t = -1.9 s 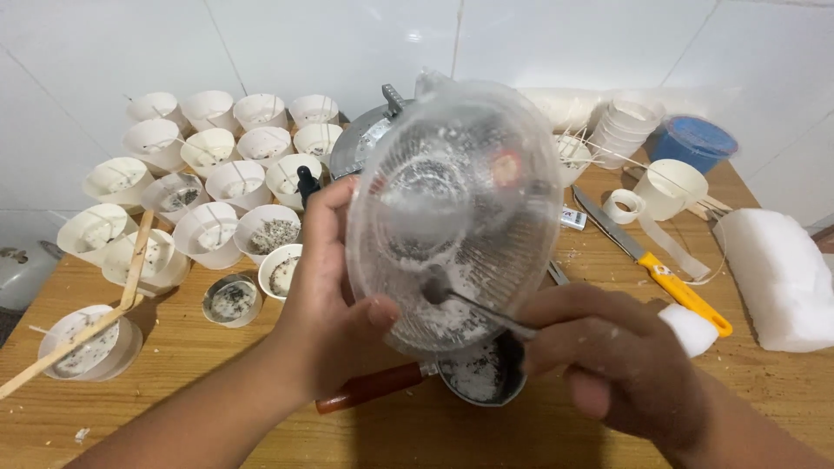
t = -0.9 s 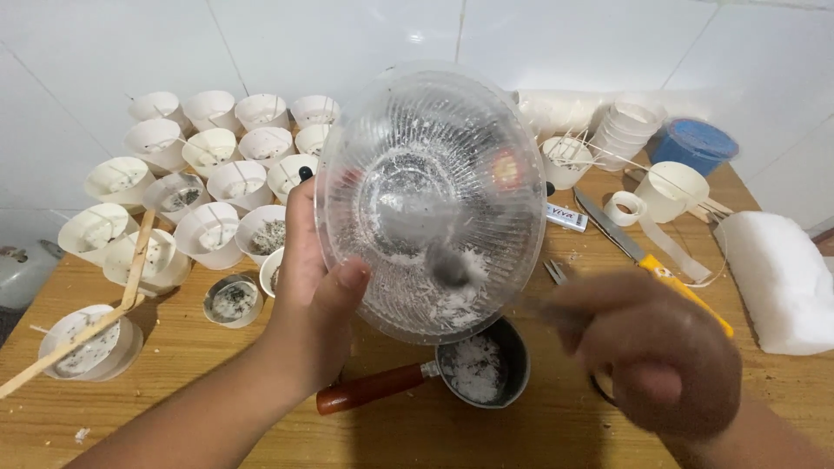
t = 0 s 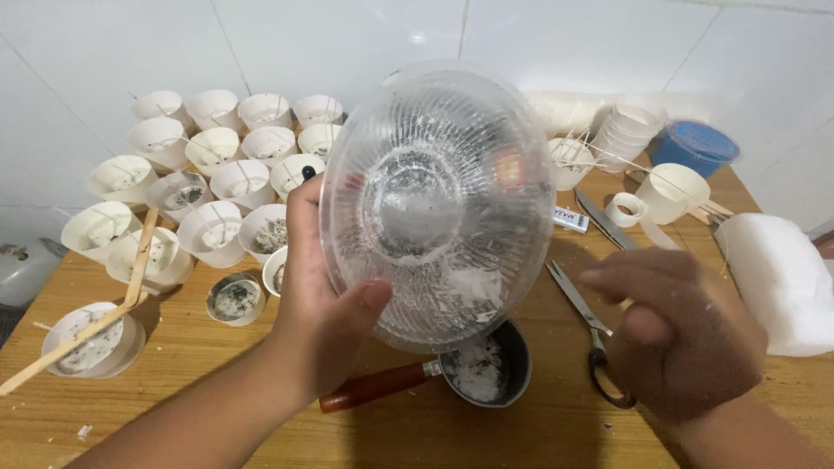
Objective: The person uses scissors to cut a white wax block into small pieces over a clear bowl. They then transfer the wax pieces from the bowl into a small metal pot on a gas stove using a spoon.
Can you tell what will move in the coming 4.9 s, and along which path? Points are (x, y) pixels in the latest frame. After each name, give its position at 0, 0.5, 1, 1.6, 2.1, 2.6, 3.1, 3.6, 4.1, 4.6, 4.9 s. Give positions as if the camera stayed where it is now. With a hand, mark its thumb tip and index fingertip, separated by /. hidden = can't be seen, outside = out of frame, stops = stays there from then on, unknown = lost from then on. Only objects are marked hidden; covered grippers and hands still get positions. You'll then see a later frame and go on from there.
clear ribbed plastic bowl: (435, 206) (443, 216) (442, 230) (444, 232) (439, 230) (443, 240) (439, 232) stops
small metal spoon: (560, 267) (536, 325) (550, 326) (521, 336) (556, 291) (511, 336) (559, 295) (514, 345) (544, 321) (530, 335) (548, 314)
left hand: (383, 283)/(354, 171) (383, 293)/(353, 177) (374, 305)/(360, 179) (380, 302)/(365, 185) (375, 305)/(358, 185) (384, 306)/(367, 191) (372, 307)/(359, 184) (368, 306)/(353, 188) (369, 305)/(353, 187) (370, 313)/(351, 191) (365, 312)/(352, 191)
right hand: (635, 323)/(585, 284) (577, 401)/(564, 360) (597, 410)/(581, 377) (576, 439)/(563, 376) (599, 409)/(593, 371) (552, 444)/(546, 383) (599, 404)/(588, 361) (557, 448)/(557, 394) (593, 427)/(578, 372) (565, 442)/(564, 388) (594, 428)/(576, 374)

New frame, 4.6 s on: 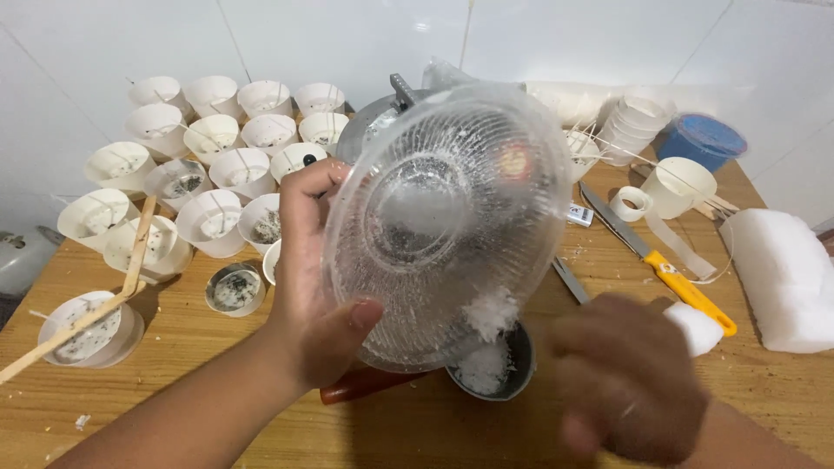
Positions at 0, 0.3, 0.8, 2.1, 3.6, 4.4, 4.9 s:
small metal spoon: (534, 328) (552, 307) (500, 361) (558, 299) (484, 358) (526, 333) (508, 338)
left hand: (374, 304)/(353, 178) (368, 303)/(354, 179) (372, 304)/(350, 180) (370, 306)/(356, 177) (401, 300)/(368, 184) (377, 290)/(362, 179) (381, 316)/(361, 188)
right hand: (571, 437)/(569, 382) (599, 423)/(580, 368) (527, 437)/(548, 420) (599, 419)/(590, 368) (518, 451)/(487, 387) (613, 423)/(540, 368) (571, 413)/(527, 356)

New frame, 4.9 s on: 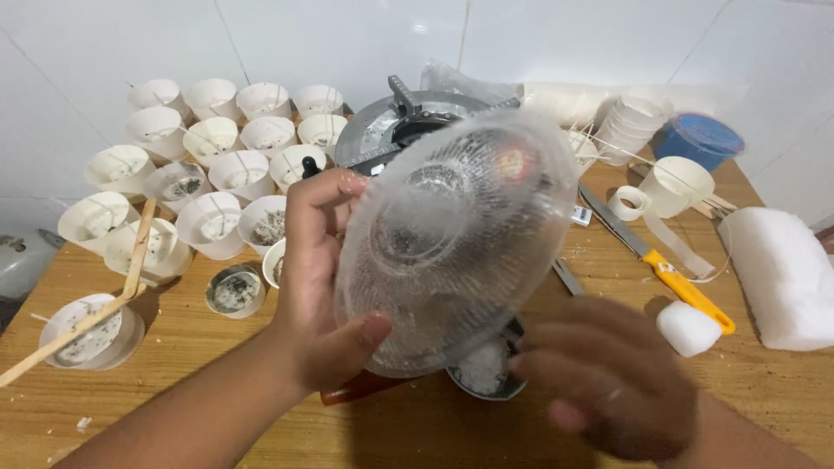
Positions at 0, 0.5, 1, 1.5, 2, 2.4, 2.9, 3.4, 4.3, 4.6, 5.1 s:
clear ribbed plastic bowl: (453, 242) (458, 246) (451, 236) (459, 241) (462, 241) (461, 237) (465, 248) (466, 243) (473, 243) (470, 239) (473, 251)
small metal spoon: (508, 339) (552, 298) (521, 326) (518, 340) (566, 301) (555, 302) (512, 359) (536, 325) (544, 323) (567, 303) (522, 357)
left hand: (382, 317)/(361, 190) (389, 323)/(367, 198) (382, 318)/(359, 189) (388, 321)/(364, 193) (388, 326)/(363, 193) (388, 328)/(359, 193) (395, 330)/(369, 196) (402, 330)/(371, 200) (408, 340)/(373, 201) (403, 331)/(368, 196) (405, 331)/(369, 202)
right hand: (571, 413)/(527, 357) (618, 364)/(577, 319) (564, 398)/(541, 361) (570, 419)/(543, 372) (602, 387)/(580, 349) (593, 400)/(575, 355) (545, 441)/(533, 392) (586, 419)/(567, 366) (585, 430)/(559, 372) (610, 402)/(588, 355) (576, 453)/(560, 394)

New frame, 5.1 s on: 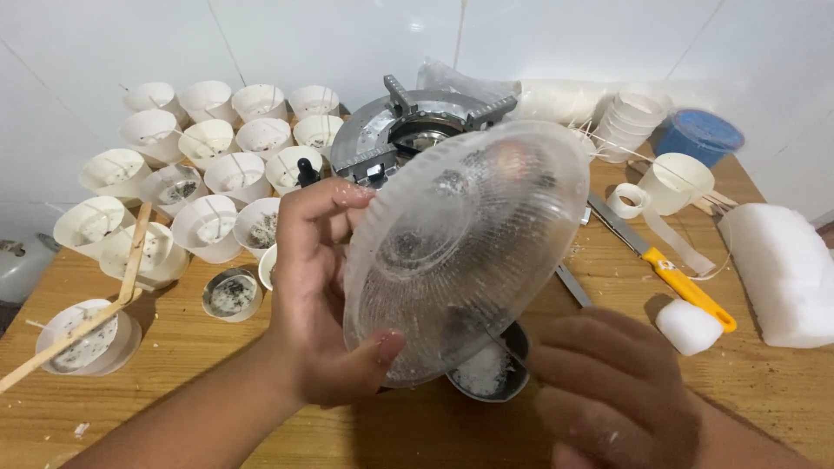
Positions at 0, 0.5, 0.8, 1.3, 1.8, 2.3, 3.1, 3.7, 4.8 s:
clear ribbed plastic bowl: (463, 251) (457, 240) (453, 262) (481, 237) (461, 216) (466, 193) (451, 249) (437, 236) (450, 241)
small metal spoon: (516, 357) (558, 296) (602, 240) (608, 229) (566, 238) (566, 245) (533, 313) (503, 334) (526, 317)
left hand: (394, 334)/(358, 203) (394, 320)/(365, 188) (344, 276)/(392, 174) (354, 273)/(405, 178) (387, 275)/(385, 149) (379, 275)/(383, 153) (393, 327)/(377, 170) (395, 329)/(350, 171) (400, 323)/(369, 169)
right hand: (570, 454)/(556, 394) (643, 388)/(590, 326) (718, 275)/(646, 279) (699, 224)/(630, 257) (658, 284)/(595, 259) (645, 280)/(581, 266) (577, 392)/(562, 351) (533, 432)/(542, 391) (550, 412)/(550, 370)

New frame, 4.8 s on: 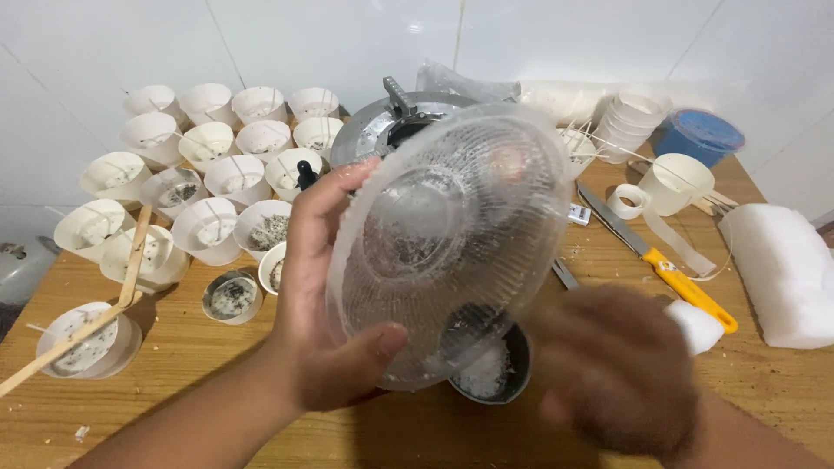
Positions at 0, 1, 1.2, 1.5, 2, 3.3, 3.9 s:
clear ribbed plastic bowl: (447, 245) (444, 244) (439, 240) (447, 248) (440, 242) (450, 258) (420, 205)
small metal spoon: (524, 319) (526, 320) (540, 287) (577, 251) (563, 246) (517, 347) (595, 245)
left hand: (398, 327)/(366, 173) (394, 324)/(368, 172) (393, 320)/(355, 166) (392, 325)/(369, 168) (383, 325)/(363, 169) (389, 375)/(345, 203) (343, 264)/(348, 134)
right hand: (549, 415)/(549, 373) (573, 404)/(559, 367) (582, 384)/(553, 332) (619, 336)/(579, 302) (632, 314)/(582, 278) (600, 426)/(563, 383) (715, 251)/(621, 269)

